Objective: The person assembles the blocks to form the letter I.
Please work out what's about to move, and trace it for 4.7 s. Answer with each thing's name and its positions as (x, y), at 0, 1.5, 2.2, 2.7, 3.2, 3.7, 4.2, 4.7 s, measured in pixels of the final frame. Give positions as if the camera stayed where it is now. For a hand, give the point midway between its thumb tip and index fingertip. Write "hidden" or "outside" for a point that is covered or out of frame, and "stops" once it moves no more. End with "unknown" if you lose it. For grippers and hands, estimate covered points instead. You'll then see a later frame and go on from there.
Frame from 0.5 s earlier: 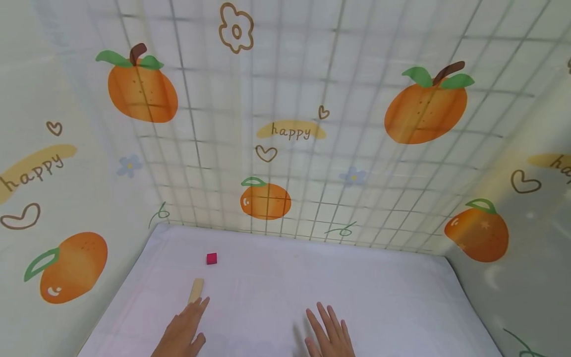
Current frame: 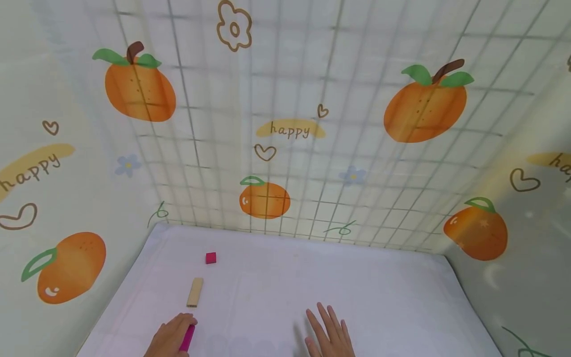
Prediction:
magenta rectangular block: (187, 338) (253, 346) (285, 348) (295, 341) stops
left hand: (214, 333) (285, 341) (310, 340) (316, 335) (321, 336) (313, 332) stops
right hand: (324, 318) (324, 323) (323, 329) (320, 333) (319, 334) stops

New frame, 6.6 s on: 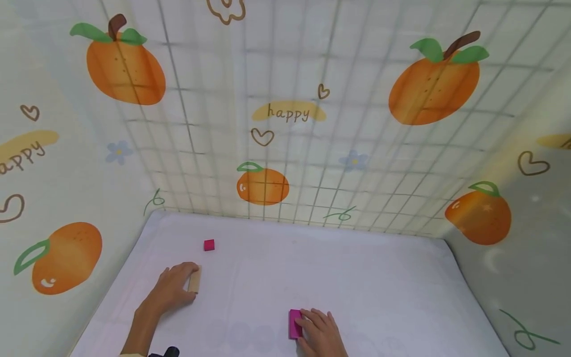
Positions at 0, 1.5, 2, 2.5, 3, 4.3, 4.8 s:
natural wood rectangular block: (194, 280) (263, 280) (281, 284) (291, 291) (293, 292) stops
left hand: (219, 276) (286, 280) (302, 286) (311, 293) stops

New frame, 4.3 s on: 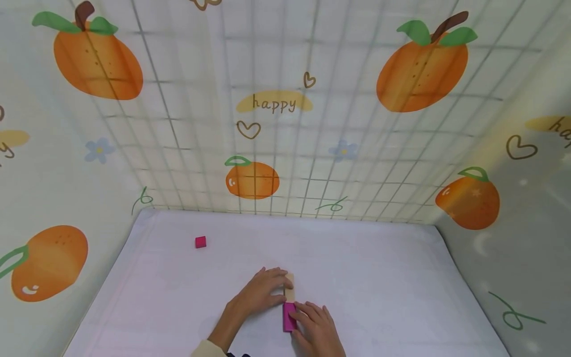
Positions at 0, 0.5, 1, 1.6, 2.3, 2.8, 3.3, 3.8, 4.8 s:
small pink-red cube: (201, 242) (201, 242) (201, 242) (201, 242) (201, 242) (202, 241) (207, 241) (226, 232) (273, 248)
left hand: (306, 288) (306, 288) (302, 285) (254, 252) (222, 241) (222, 242) (227, 241) (247, 233) (291, 248)

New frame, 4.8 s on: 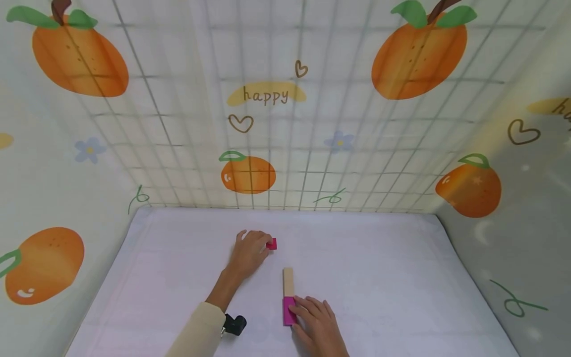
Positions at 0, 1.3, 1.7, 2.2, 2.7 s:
small pink-red cube: (271, 244) (288, 256) stops
left hand: (289, 243) (304, 254) stops

